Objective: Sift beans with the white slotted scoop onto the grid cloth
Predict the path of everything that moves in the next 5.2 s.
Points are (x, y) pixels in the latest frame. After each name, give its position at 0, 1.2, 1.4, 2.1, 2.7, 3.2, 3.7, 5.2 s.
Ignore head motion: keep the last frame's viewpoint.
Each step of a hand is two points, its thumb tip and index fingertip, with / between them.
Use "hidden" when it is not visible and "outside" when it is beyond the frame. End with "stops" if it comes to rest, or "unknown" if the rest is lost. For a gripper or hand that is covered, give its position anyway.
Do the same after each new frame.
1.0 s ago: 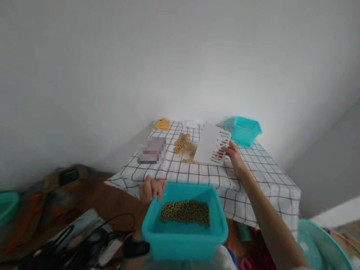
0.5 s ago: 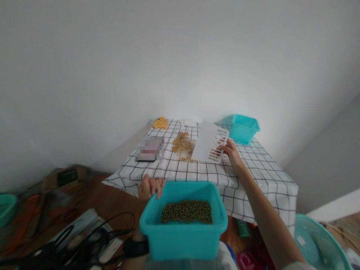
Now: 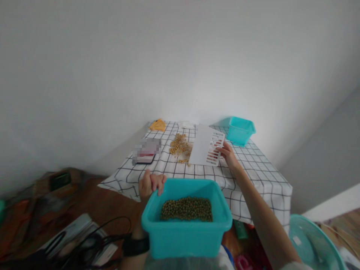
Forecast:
white slotted plastic scoop: (207, 146) (196, 156) (196, 156) (199, 150) (202, 145) (202, 144) (200, 146) (199, 148)
right hand: (217, 149)/(215, 143) (207, 159)/(206, 156) (207, 160)/(205, 159) (209, 155)/(208, 153) (211, 151)/(210, 148) (211, 150)/(211, 148) (211, 151)/(209, 149) (209, 154)/(208, 152)

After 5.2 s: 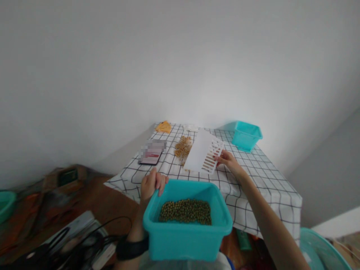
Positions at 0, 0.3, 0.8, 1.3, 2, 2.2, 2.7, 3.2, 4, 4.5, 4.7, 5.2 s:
white slotted plastic scoop: (204, 151) (203, 153) (200, 160) (204, 153) (207, 148) (205, 150) (212, 127) (208, 136) (204, 138) (203, 139) (201, 141) (198, 143)
right hand: (214, 158)/(213, 156) (213, 159)/(213, 157) (212, 165)/(208, 160) (215, 157)/(212, 155) (217, 154)/(215, 152) (215, 156)/(213, 154) (218, 136)/(219, 136) (216, 139)/(216, 140) (213, 140)/(212, 140) (213, 140)/(212, 140) (211, 141)/(210, 141) (208, 143)/(208, 144)

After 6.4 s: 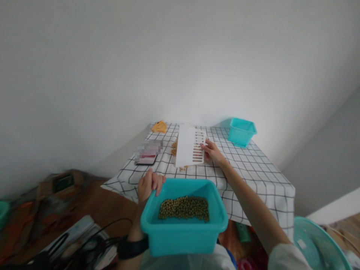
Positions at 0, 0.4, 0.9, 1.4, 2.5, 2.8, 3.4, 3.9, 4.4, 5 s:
white slotted plastic scoop: (190, 146) (189, 147) (187, 148) (187, 150) (188, 148) (187, 149) (186, 153) (187, 152) (187, 154) (186, 156)
left hand: (160, 171)/(155, 188) (153, 168)/(153, 188) (152, 166)/(151, 190) (153, 167)/(152, 189) stops
right hand: (200, 145)/(199, 146) (198, 146)/(200, 147) (197, 149)/(198, 149) (197, 151)/(197, 150) (197, 150)/(198, 149) (196, 151)/(197, 150) (196, 154)/(195, 154) (197, 153)/(196, 152) (197, 154)/(196, 153) (198, 162)/(196, 159)

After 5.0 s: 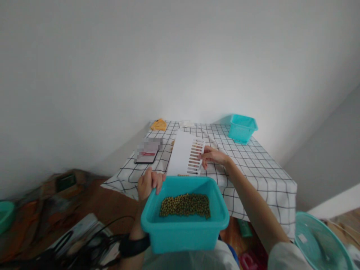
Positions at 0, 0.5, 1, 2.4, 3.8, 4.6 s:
white slotted plastic scoop: (186, 154) (188, 152) (186, 153) (196, 137) (187, 147) (186, 154)
right hand: (198, 160)/(196, 157) (200, 155)/(200, 153) (198, 158)/(196, 156) (202, 141)/(204, 140) (195, 151)/(197, 150) (198, 158)/(196, 156)

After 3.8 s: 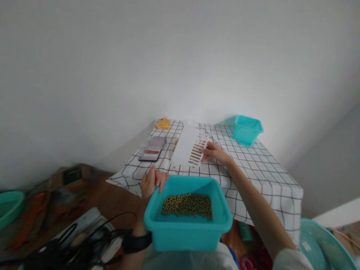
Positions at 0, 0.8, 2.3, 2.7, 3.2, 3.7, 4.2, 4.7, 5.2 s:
white slotted plastic scoop: (190, 147) (189, 154) (201, 136) (198, 138) (197, 138) (194, 141) stops
right hand: (199, 151)/(200, 150) (201, 158)/(200, 156) (207, 141)/(208, 141) (206, 142)/(207, 142) (205, 143)/(207, 143) (203, 145)/(204, 144) stops

